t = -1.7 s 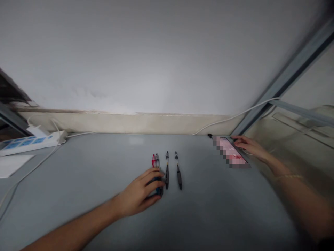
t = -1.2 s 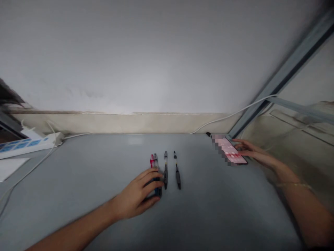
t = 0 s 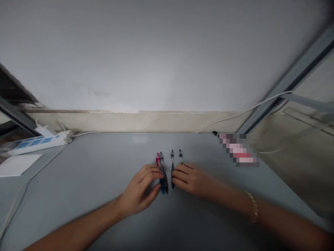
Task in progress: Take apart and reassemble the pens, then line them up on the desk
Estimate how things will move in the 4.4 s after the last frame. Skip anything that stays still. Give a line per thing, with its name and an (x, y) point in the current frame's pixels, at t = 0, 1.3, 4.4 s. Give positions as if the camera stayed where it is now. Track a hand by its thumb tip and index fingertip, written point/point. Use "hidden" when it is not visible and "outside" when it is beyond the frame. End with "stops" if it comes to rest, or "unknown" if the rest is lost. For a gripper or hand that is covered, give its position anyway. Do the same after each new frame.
black gel pen with clear barrel: (173, 168) (173, 198) (177, 199)
left hand: (158, 185)/(165, 178) (157, 198)/(155, 200) (153, 197)/(148, 202)
right hand: (173, 184)/(171, 181) (193, 196)/(184, 188) (209, 199)/(214, 202)

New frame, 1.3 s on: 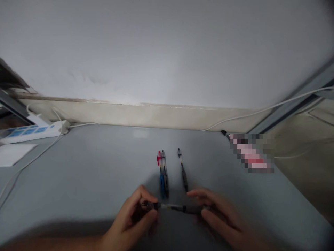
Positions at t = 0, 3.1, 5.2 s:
left hand: (156, 208)/(154, 208) (152, 205)/(146, 209) (155, 207)/(148, 211)
right hand: (199, 207)/(188, 196) (218, 213)/(223, 216) unknown

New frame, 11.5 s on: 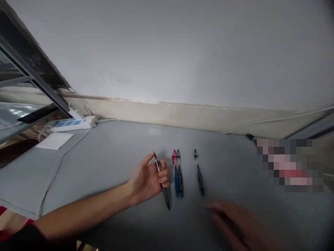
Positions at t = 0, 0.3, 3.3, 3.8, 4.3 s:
black gel pen with clear barrel: (162, 181) (168, 174) (175, 174) stops
black gel pen with clear barrel: (199, 173) (199, 173) (191, 216) stops
left hand: (158, 152)/(163, 166) (156, 150)/(168, 153) (175, 210)/(181, 210) (173, 206)/(180, 205) (173, 206)/(179, 206)

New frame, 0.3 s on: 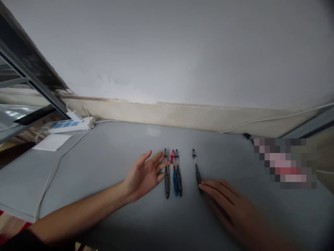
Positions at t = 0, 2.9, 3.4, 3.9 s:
black gel pen with clear barrel: (197, 172) (189, 214) stops
left hand: (154, 150)/(166, 153) (173, 208)/(180, 208) (171, 205)/(178, 204) (172, 205)/(178, 205)

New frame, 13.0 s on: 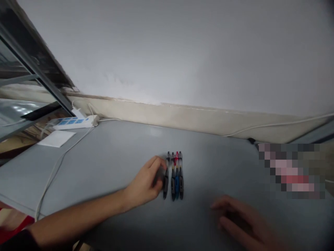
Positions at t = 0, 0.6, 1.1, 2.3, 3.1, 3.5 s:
black gel pen with clear barrel: (173, 176) (182, 180) (193, 183) (196, 185) stops
black gel pen with clear barrel: (166, 176) (178, 180) (188, 183) (191, 185) (179, 187) (182, 199)
blue-grip pen with red clip: (177, 176) (187, 179) (197, 182) (200, 184) stops
black gel pen with clear barrel: (181, 176) (181, 176) (201, 182) stops
left hand: (158, 181)/(167, 172) (174, 189)/(177, 187) (177, 206)/(190, 189) (177, 205)/(190, 190) (179, 195)/(188, 193) (181, 206)/(189, 205)
right hand: (218, 214)/(214, 208) (220, 203)/(212, 196) (217, 204)/(205, 190) (216, 200)/(206, 191) (222, 211)/(211, 206) (213, 221)/(205, 218)

